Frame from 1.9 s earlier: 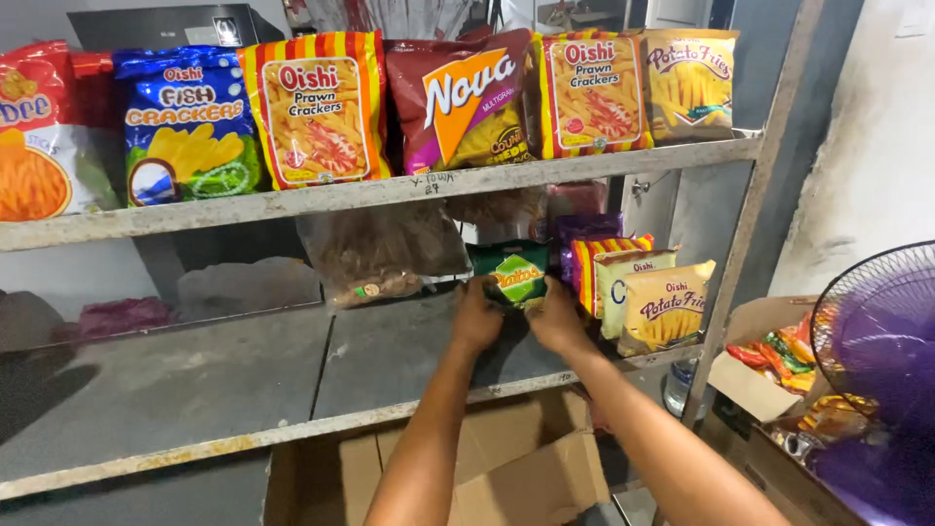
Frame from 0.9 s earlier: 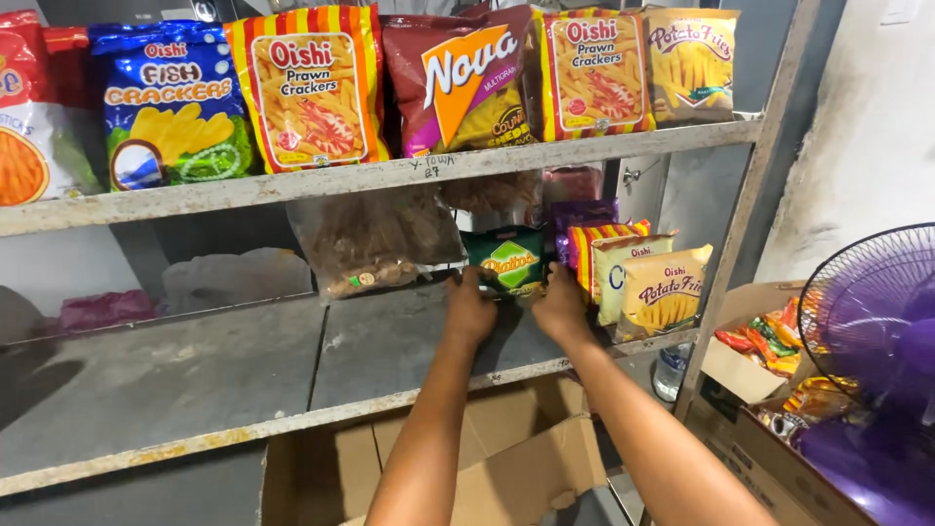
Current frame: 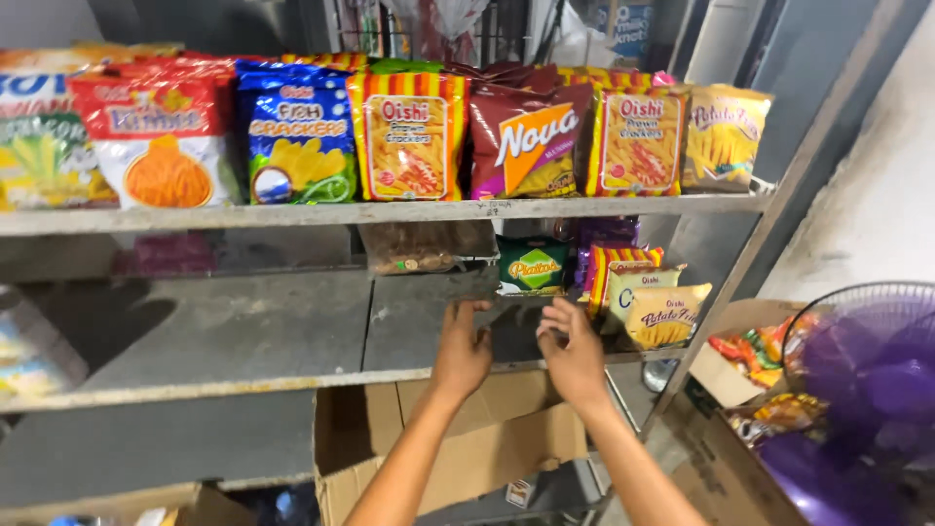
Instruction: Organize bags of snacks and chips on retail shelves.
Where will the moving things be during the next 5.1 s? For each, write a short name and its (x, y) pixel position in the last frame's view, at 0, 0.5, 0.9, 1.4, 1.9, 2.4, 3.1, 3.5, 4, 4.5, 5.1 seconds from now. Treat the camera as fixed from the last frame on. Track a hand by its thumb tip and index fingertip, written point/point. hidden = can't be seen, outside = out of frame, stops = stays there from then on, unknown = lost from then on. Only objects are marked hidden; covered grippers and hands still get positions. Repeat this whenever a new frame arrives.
left hand: (483, 332)/(483, 304) (361, 352)/(359, 320) (218, 469)/(213, 422) outside unknown
right hand: (542, 332)/(557, 300) (429, 366)/(444, 324) (303, 451)/(316, 384) outside/(168, 448) outside unknown

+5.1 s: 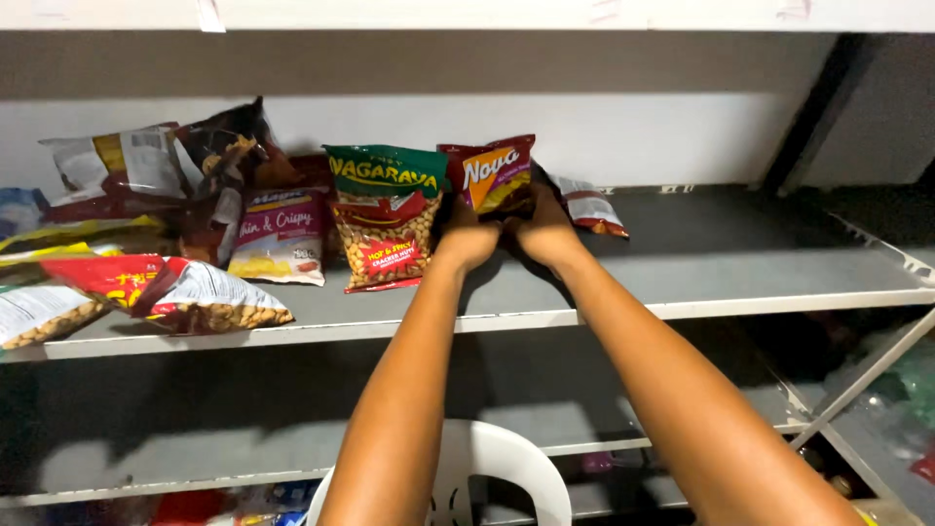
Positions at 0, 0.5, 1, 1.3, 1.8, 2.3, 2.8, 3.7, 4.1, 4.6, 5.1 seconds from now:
small maroon Nova chip bag: (491, 175) (506, 206) (568, 313) outside hidden hidden hidden hidden hidden hidden hidden
left hand: (499, 222)/(481, 187) (498, 237)/(463, 227) (549, 355)/(506, 334) outside unknown
right hand: (505, 226)/(513, 194) (526, 228)/(533, 223) (626, 351)/(641, 310) outside unknown

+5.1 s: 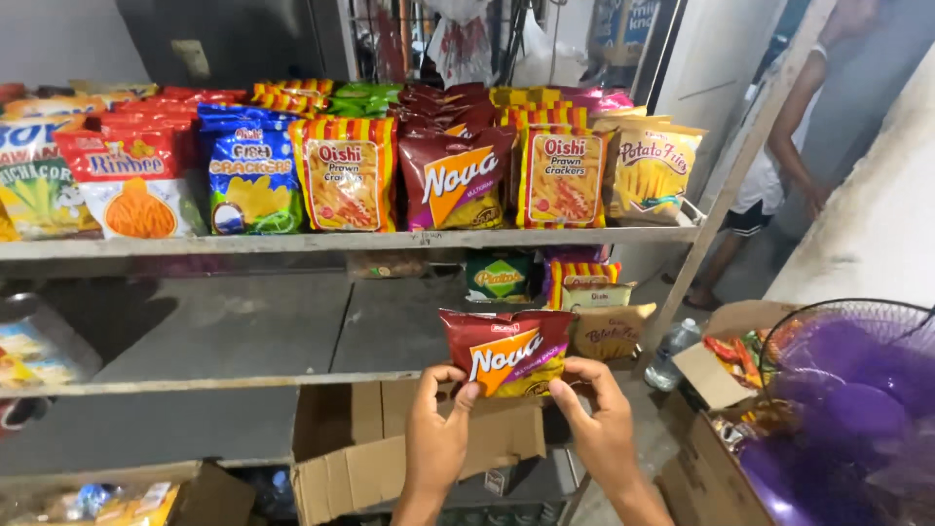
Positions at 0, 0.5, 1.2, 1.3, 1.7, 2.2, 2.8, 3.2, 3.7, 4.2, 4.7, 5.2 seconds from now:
small maroon Nova chip bag: (507, 352) (496, 315) (493, 285) (493, 283) (497, 282) (498, 286) (490, 284) (490, 284) (490, 284) (490, 284) (490, 284) hidden
left hand: (478, 383)/(462, 379) (465, 349)/(462, 336) (473, 316)/(467, 302) (477, 314)/(468, 299) (479, 318)/(469, 298) (480, 325)/(468, 301) (478, 352)/(471, 330) (510, 421)/(482, 398) outside outside unknown
right hand: (557, 388)/(561, 372) (522, 359)/(536, 338) (514, 328)/(525, 304) (513, 326)/(523, 303) (512, 326)/(527, 297) (517, 328)/(531, 300) (520, 355)/(523, 335) (526, 420)/(532, 388) (538, 514)/(541, 466) outside outside outside

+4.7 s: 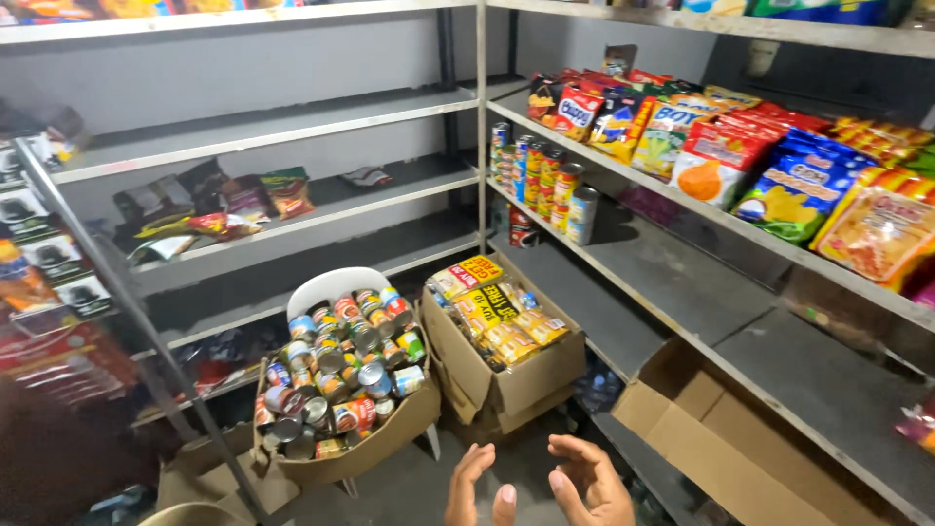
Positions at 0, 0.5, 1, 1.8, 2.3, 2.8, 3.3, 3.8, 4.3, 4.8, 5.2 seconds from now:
black and red Piattos chip bag: (365, 177) (365, 177) (365, 177) (365, 177) (365, 177) (355, 174) (355, 175) (360, 177) (374, 180) (405, 199) (444, 243)
left hand: (507, 482)/(489, 456) (446, 394)/(427, 377) (435, 327)/(416, 315) (374, 247)/(365, 235) (357, 196)/(350, 188) (354, 185)/(349, 177) (353, 171)/(352, 163) (350, 185)/(332, 176) (361, 183)/(358, 183) (390, 196)/(388, 192) (430, 242)/(421, 231)
right hand: (555, 476)/(563, 441) (488, 371)/(491, 342) (465, 292)/(464, 269) (397, 227)/(396, 210) (369, 195)/(369, 182) (362, 189)/(362, 173) (361, 180)/(362, 168) (371, 173)/(372, 175) (389, 172)/(386, 173) (432, 184)/(433, 183) (470, 241)/(471, 233)

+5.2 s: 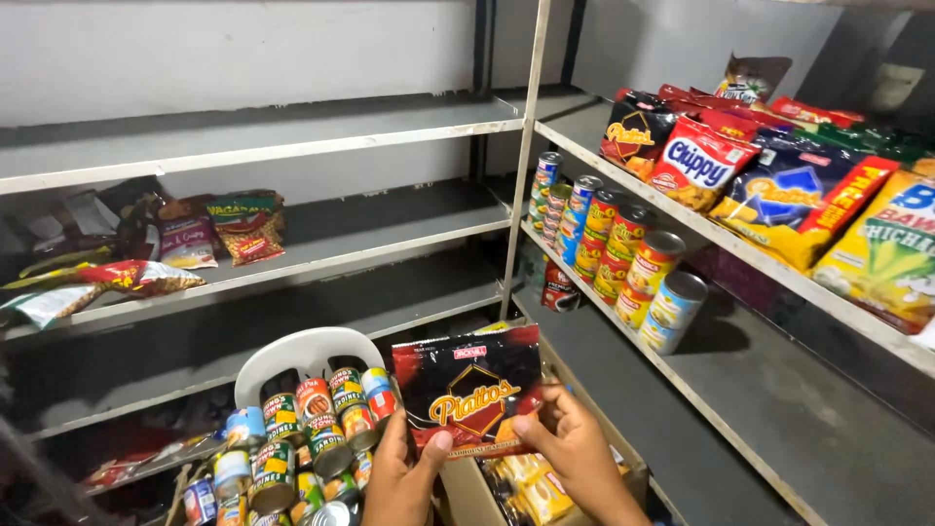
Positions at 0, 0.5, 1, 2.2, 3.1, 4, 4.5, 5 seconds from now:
black and red Piattos chip bag: (470, 393) (605, 509) outside outside outside outside outside outside
left hand: (446, 431)/(433, 392) outside/(533, 491) outside/(560, 502) outside outside outside outside outside
right hand: (518, 421)/(518, 395) outside/(654, 498) outside outside outside outside outside outside

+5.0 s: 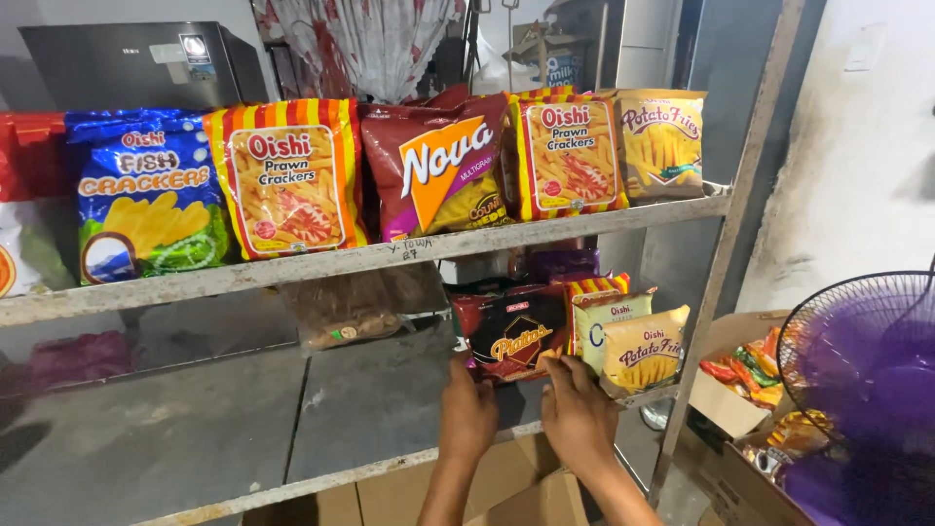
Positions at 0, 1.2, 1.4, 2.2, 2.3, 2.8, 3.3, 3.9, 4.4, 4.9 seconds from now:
black and red Piattos chip bag: (513, 335) (525, 294) (525, 294) (525, 294) (525, 294) (525, 294) hidden hidden hidden hidden
left hand: (484, 382)/(471, 351) (511, 472)/(489, 419) (514, 503)/(492, 471) outside outside unknown
right hand: (549, 389)/(548, 357) (560, 448)/(553, 414) (566, 488)/(559, 457) outside outside unknown

